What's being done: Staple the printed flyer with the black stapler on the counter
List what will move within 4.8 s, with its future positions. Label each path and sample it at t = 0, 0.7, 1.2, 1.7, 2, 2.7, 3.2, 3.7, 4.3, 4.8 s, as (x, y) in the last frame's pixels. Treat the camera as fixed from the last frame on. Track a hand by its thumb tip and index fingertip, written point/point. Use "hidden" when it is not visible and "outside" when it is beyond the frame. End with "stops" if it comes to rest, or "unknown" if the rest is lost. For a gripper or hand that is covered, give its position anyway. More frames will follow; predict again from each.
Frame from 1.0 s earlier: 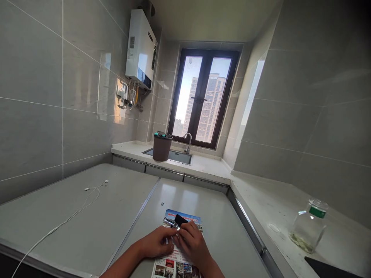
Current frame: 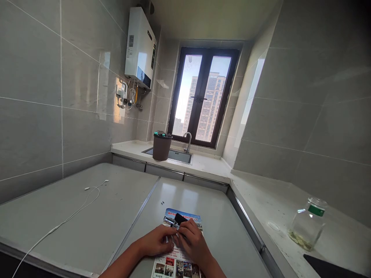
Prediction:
strip of staples: (177, 229) (177, 228) (177, 229) (177, 229) (176, 230) hidden hidden (207, 218) stops
left hand: (171, 248)/(179, 247) (172, 248)/(179, 248) (173, 248)/(179, 247) (171, 248)/(179, 247) (171, 248)/(179, 248) (175, 248)/(179, 248) (175, 240)/(180, 241) (169, 218)/(161, 232) (164, 215)/(158, 225) (164, 216)/(158, 225)
right hand: (181, 234)/(177, 234) (182, 233)/(178, 234) (182, 233)/(178, 234) (182, 234)/(177, 234) (181, 234)/(176, 235) (179, 236)/(174, 235) (184, 233)/(177, 232) (205, 216)/(202, 215) (211, 223)/(206, 221) (209, 223)/(206, 219)

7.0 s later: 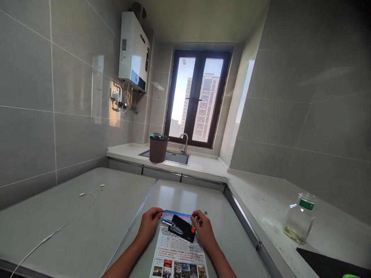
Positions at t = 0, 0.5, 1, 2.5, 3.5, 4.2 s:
left hand: (162, 212)/(164, 212) (165, 214)/(168, 216) (166, 216)/(167, 215) (169, 233)/(167, 228) (169, 233)/(168, 229) (168, 222)/(170, 221)
right hand: (193, 217)/(193, 219) (185, 228)/(185, 223) (182, 232)/(180, 221) (186, 237)/(182, 224) (184, 235)/(182, 225) (188, 227)/(188, 218)

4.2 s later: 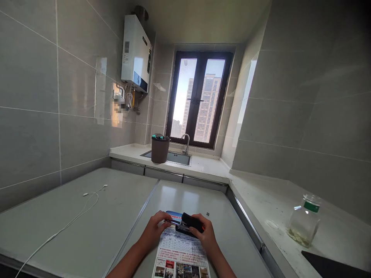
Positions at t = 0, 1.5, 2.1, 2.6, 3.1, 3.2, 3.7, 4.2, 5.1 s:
black stapler: (190, 225) (185, 230) (184, 232) (184, 233) (183, 232) (183, 232) (182, 232) (203, 214) (202, 219)
printed flyer: (181, 248) (181, 248) (181, 248) (181, 248) (181, 248) (181, 248) (181, 248) (182, 248) (173, 239)
left hand: (169, 223)/(172, 221) (173, 230)/(176, 235) (174, 230)/(175, 237) (173, 230)/(174, 235) (174, 229)/(174, 236) (173, 229)/(173, 235) (172, 228)/(172, 234) (176, 237)/(175, 219) (177, 264)/(182, 231)
right hand: (190, 228)/(190, 219) (186, 233)/(187, 223) (186, 235)/(186, 224) (184, 236)/(185, 225) (184, 235)/(185, 224) (184, 236)/(185, 224) (183, 237)/(184, 224) (202, 216)/(203, 211) (208, 225)/(204, 212)

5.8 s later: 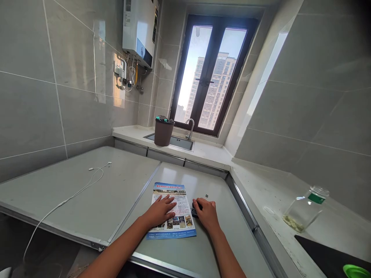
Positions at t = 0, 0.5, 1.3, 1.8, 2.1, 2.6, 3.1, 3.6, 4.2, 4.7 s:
black stapler: (195, 208) (189, 213) (187, 213) (186, 213) (185, 215) (188, 213) (199, 205) stops
left hand: (175, 215)/(178, 204) (175, 213)/(178, 208) (177, 232)/(185, 224) (176, 231)/(184, 225) (176, 232)/(185, 225) (175, 232)/(183, 224) (174, 228)/(182, 223) (175, 227)/(184, 220) stops
right hand: (195, 199)/(197, 209) (186, 207)/(185, 211) (186, 213)/(182, 210) (185, 214)/(182, 214) (185, 216)/(182, 217) (187, 216)/(184, 210) (200, 205)/(197, 198) stops

